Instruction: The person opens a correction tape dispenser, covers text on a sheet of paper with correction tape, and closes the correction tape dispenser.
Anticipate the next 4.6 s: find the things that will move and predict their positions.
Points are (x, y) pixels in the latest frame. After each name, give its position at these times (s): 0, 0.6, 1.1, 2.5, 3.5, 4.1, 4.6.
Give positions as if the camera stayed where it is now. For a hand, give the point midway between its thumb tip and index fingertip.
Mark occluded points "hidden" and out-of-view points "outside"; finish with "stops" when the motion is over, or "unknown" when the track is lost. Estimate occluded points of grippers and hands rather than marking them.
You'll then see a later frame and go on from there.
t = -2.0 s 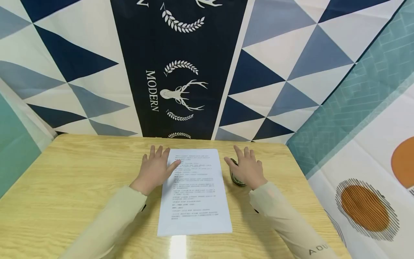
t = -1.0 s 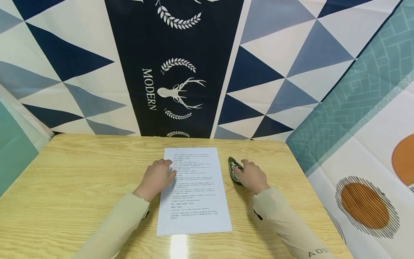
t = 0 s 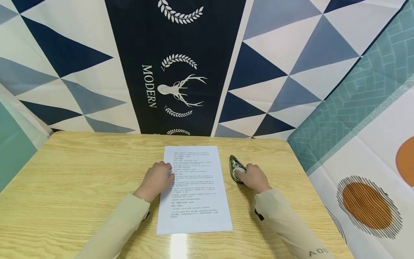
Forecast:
green and black correction tape dispenser: (237, 169) (236, 169) (236, 168) (235, 160) (223, 164) (216, 165) (208, 165)
small dark plastic cap: (232, 158) (232, 157) (230, 157) (225, 151) (209, 159) (201, 162) (194, 165)
right hand: (250, 170) (248, 172) (247, 171) (244, 159) (232, 163) (224, 164) (217, 164)

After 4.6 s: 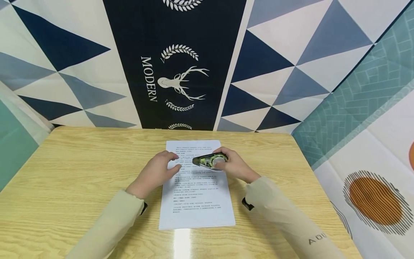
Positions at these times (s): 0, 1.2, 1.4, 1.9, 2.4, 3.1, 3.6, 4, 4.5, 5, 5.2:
green and black correction tape dispenser: (211, 161) (200, 164) (199, 164) (199, 163) (200, 164) (210, 161) (214, 164) (216, 165) (218, 167) stops
small dark plastic cap: (196, 161) (183, 166) (182, 165) (183, 164) (183, 164) (165, 163) (157, 164) (142, 166) (127, 174) (127, 178) (127, 179)
left hand: (186, 163) (195, 168) (195, 168) (194, 166) (194, 167) (175, 165) (167, 165) (152, 168) (139, 178) (138, 182) (137, 182)
right hand: (220, 160) (205, 165) (204, 166) (205, 165) (205, 165) (215, 162) (219, 163) (221, 164) (222, 166) stops

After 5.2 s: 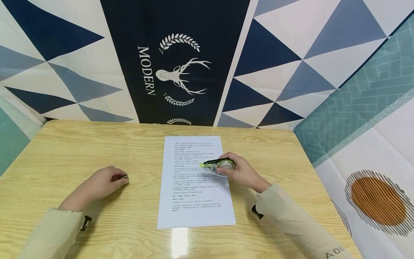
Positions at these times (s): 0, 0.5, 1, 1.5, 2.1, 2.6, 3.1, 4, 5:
green and black correction tape dispenser: (218, 166) (218, 167) (218, 167) (218, 168) (218, 166) (219, 164) (216, 159) (208, 153) (193, 148)
left hand: (135, 180) (134, 179) (134, 179) (134, 175) (134, 167) (144, 165) (162, 163) (178, 163) (181, 165)
right hand: (224, 166) (224, 166) (224, 167) (224, 167) (223, 165) (224, 164) (222, 158) (213, 153) (199, 148)

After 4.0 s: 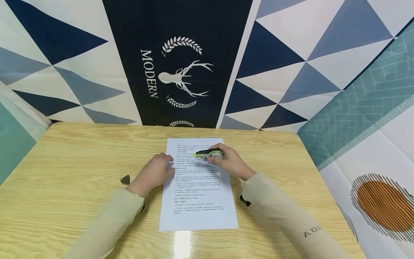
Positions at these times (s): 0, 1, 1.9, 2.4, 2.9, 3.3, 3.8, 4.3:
green and black correction tape dispenser: (210, 155) (195, 150) (188, 148) (187, 148) (185, 148) (185, 148) (186, 147) (191, 147)
right hand: (215, 155) (201, 150) (194, 148) (193, 148) (191, 148) (191, 147) (193, 147) (198, 148)

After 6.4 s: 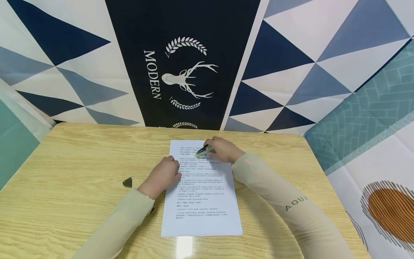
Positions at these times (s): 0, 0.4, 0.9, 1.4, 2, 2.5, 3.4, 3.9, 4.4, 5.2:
green and black correction tape dispenser: (204, 151) (205, 151) (207, 153) (209, 158) (209, 167) (209, 176) (211, 180) stops
left hand: (185, 172) (185, 173) (185, 172) (184, 174) (184, 181) (186, 186) (186, 188) stops
right hand: (212, 151) (212, 150) (215, 152) (216, 159) (217, 167) (217, 176) (219, 180) stops

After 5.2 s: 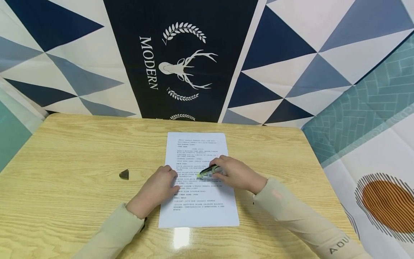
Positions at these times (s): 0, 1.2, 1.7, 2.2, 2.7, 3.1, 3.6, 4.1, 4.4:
green and black correction tape dispenser: (209, 171) (207, 174) (206, 174) (206, 173) (210, 173) (214, 173) (216, 173) stops
right hand: (217, 172) (215, 175) (215, 174) (215, 173) (219, 173) (224, 173) stops

